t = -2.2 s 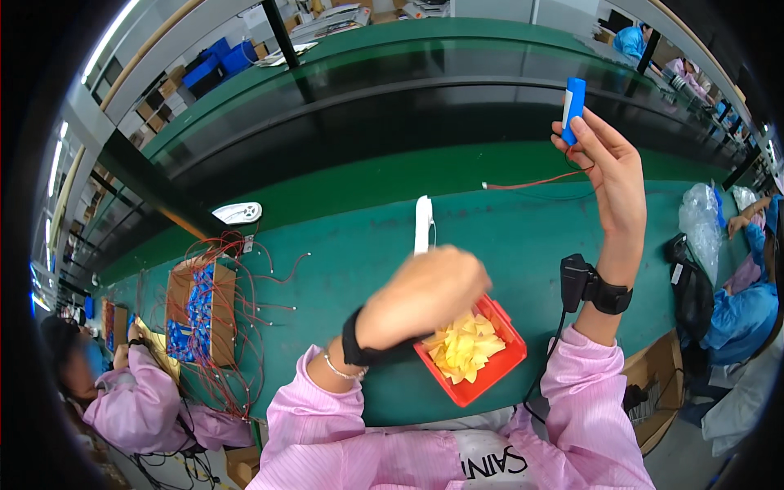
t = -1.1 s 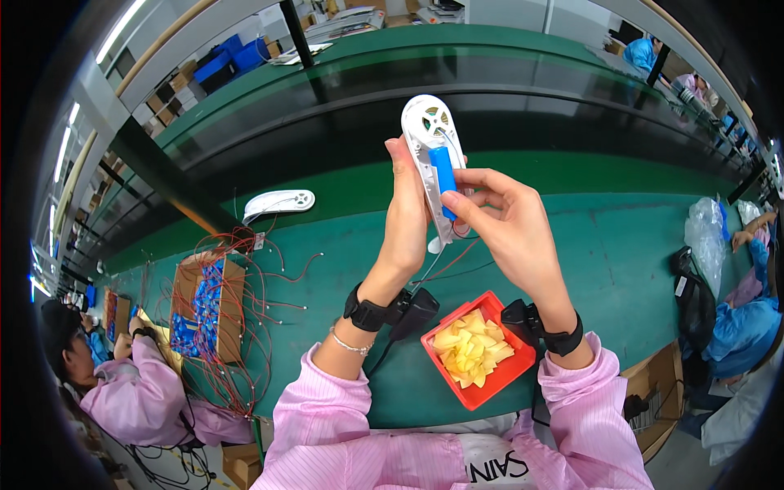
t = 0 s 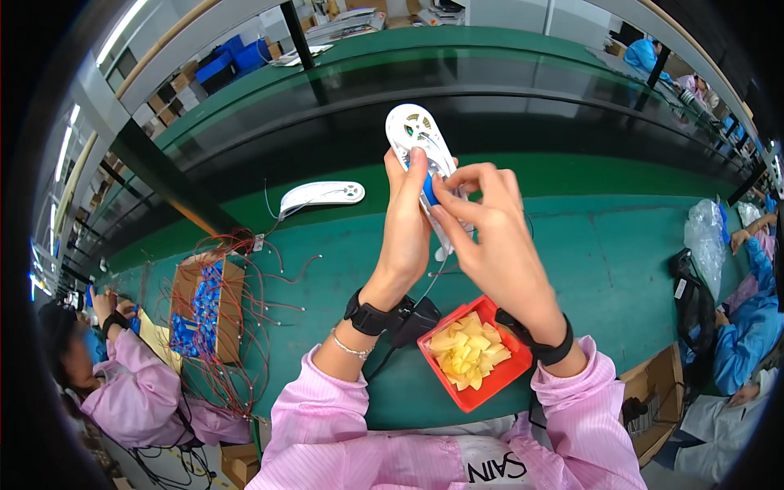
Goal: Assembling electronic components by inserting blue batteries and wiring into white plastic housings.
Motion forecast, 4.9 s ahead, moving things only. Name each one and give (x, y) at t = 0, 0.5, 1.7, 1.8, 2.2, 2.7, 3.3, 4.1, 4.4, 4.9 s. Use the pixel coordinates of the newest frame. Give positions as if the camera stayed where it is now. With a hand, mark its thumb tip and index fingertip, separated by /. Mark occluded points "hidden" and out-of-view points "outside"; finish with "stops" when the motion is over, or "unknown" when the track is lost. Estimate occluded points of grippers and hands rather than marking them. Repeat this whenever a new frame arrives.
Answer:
white plastic housing: (425, 165) (433, 159) (634, 140) stops
blue battery with red wire: hidden hidden hidden hidden hidden hidden hidden hidden (320, 221) (466, 222)
blue battery with red wire: hidden hidden hidden hidden hidden hidden hidden (204, 260) (302, 231) (462, 218)
yellow adhesive backing paper: hidden hidden hidden hidden hidden hidden hidden hidden (304, 230) (457, 219)
left hand: (397, 149)/(428, 138) (440, 153)/(443, 151) (238, 267)/(247, 260) (236, 272)/(244, 266) (254, 297)/(255, 294) (274, 308)/(269, 302) (247, 255)/(245, 263) (146, 152)/(152, 145) (211, 55)/(235, 42) (367, 10)/(394, 8)
right hand: (445, 211)/(446, 182) (444, 201)/(459, 162) unknown

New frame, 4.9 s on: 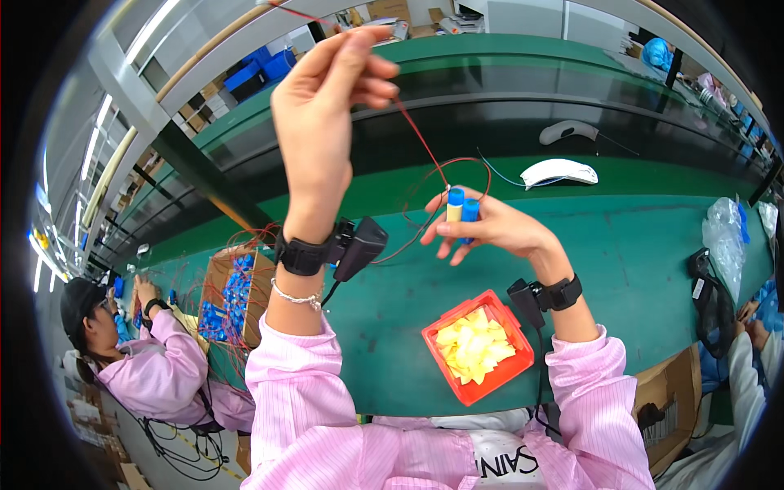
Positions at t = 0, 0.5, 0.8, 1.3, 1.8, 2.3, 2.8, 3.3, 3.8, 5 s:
white plastic housing: (560, 171) (560, 171) (560, 171) (614, 171) (598, 187) (469, 258) stops
blue battery with red wire: (469, 219) (452, 208) (551, 168) (662, 190) (671, 169) (536, 141) (468, 190) (466, 191) (468, 191) (555, 134)
blue battery with red wire: (454, 211) (441, 220) (394, 274) (388, 259) stops
yellow adhesive backing paper: (453, 213) (445, 224) (392, 275) hidden hidden hidden hidden hidden hidden hidden
left hand: (358, 38)/(384, 32) (433, 210)/(430, 198) (393, 260)/(390, 250) (584, 160)/(570, 140) (547, 200)/(545, 192) (435, 265)/(436, 249) (448, 185)/(448, 177) (447, 187)/(446, 179) (448, 188)/(444, 179) (439, 174)/(449, 172)
right hand: (440, 226)/(432, 213) (445, 209)/(436, 218) (537, 159)/(536, 166) (662, 186)/(663, 177) (677, 179)/(671, 162) (548, 136)/(532, 108) (467, 198)/(476, 156) (463, 202)/(469, 161) (464, 199)/(467, 161) (563, 133)/(562, 101)

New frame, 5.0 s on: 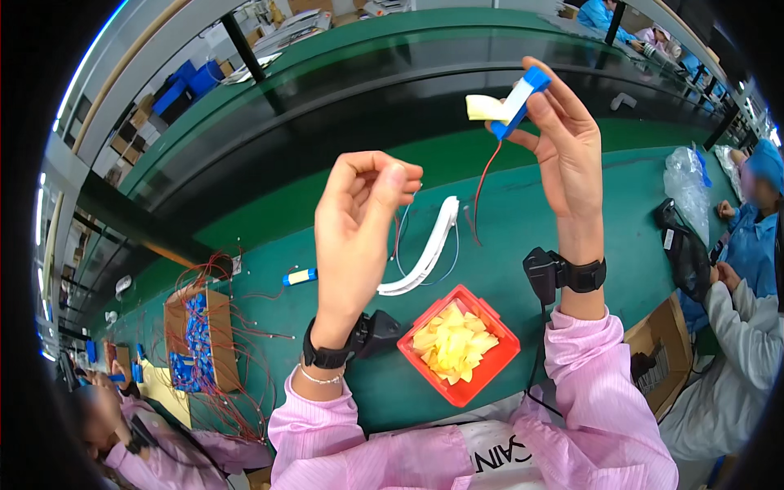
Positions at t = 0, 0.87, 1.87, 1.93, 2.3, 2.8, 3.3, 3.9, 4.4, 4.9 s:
white plastic housing: (431, 251) (431, 251) (402, 174) (394, 169) (386, 168) (383, 165) (374, 152) (435, 171) (345, 157) (318, 172)
blue battery with red wire: (519, 103) (525, 105) (402, 192) (403, 188) (403, 180) (389, 182) (380, 175) (424, 168) (337, 149) hidden
yellow adhesive backing paper: (485, 108) (440, 275) (437, 296) stops
left hand: (393, 166)/(403, 162) (431, 256)/(430, 257) (351, 151)/(395, 134) (345, 152)/(385, 128) (352, 162)/(370, 131) (353, 171)/(379, 138) (336, 177)/(376, 135) (426, 184)/(425, 157) (334, 148)/(354, 135) (292, 172)/(309, 163)
right hand: (531, 101)/(524, 66) (536, 100)/(519, 77) (405, 195)/(403, 153) (406, 196)/(405, 152) (407, 188)/(408, 156) (397, 195)/(400, 166) (397, 215)/(390, 176) (425, 160)/(417, 129) (407, 190)/(406, 155) (435, 153)/(442, 132)

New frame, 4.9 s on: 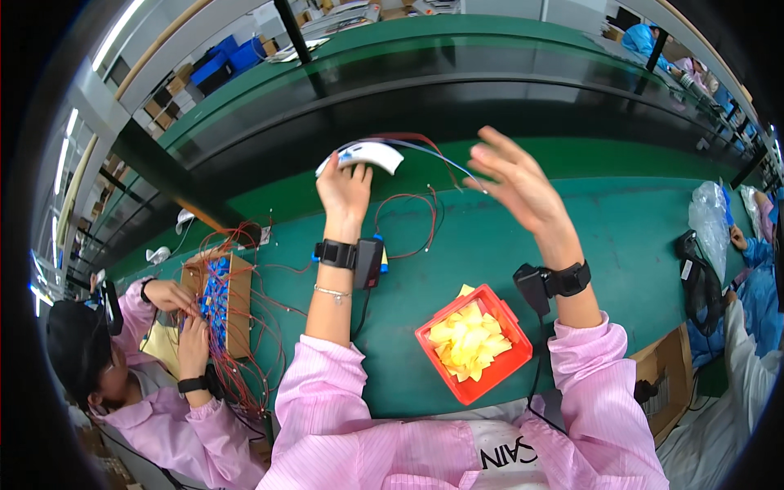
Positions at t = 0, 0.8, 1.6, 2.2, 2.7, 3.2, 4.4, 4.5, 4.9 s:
white plastic housing: (364, 154) (620, 125) stops
blue battery with red wire: (382, 255) (381, 218) (382, 187) (480, 152) (465, 171) (466, 170) (447, 164) (455, 165) (560, 105)
yellow adhesive backing paper: (466, 290) (466, 290) (472, 308) hidden hidden hidden hidden hidden hidden
yellow adhesive backing paper: hidden (381, 217) (398, 175) (465, 160) hidden hidden (440, 166) (444, 167) (494, 306)
left hand: (334, 153)/(351, 147) (387, 194)/(378, 195) (377, 143)/(385, 142) (448, 168)/(456, 205) (449, 172)/(445, 162) (447, 171)/(443, 160) (429, 160)/(434, 160) (422, 153)/(433, 157) (493, 282)/(482, 280)
right hand: (479, 153)/(486, 134) (478, 285)/(458, 275) (498, 317)/(489, 306) (471, 163)/(460, 135) (463, 181)/(452, 147) (461, 184)/(452, 143) (461, 185)/(442, 147) (472, 177)/(447, 148) (576, 122)/(558, 104)

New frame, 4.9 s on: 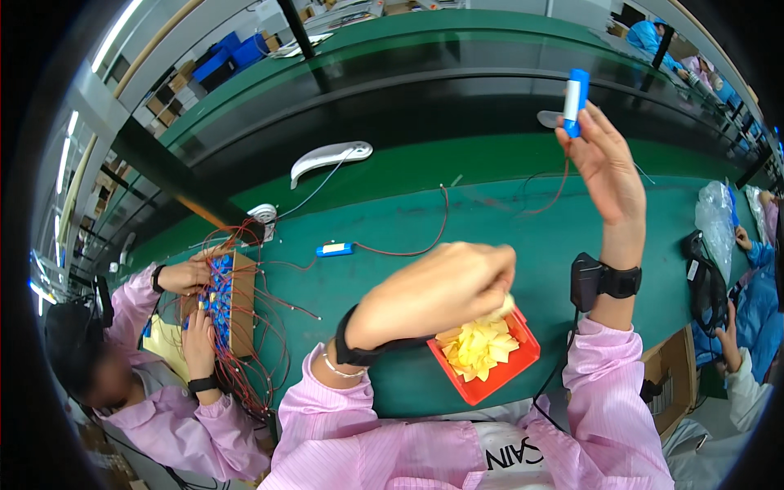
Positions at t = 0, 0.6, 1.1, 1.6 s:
blue battery with red wire: (575, 103) (578, 101) (566, 105) (502, 125)
white plastic housing: (331, 156) (355, 174) (375, 183) (451, 99)
left hand: (504, 281)/(492, 278) (358, 161)/(345, 155) (381, 192)/(368, 173) (422, 82)/(470, 74)
right hand: (588, 120)/(570, 101) (591, 114)/(575, 95) (578, 116)/(563, 96) (520, 140)/(511, 109)

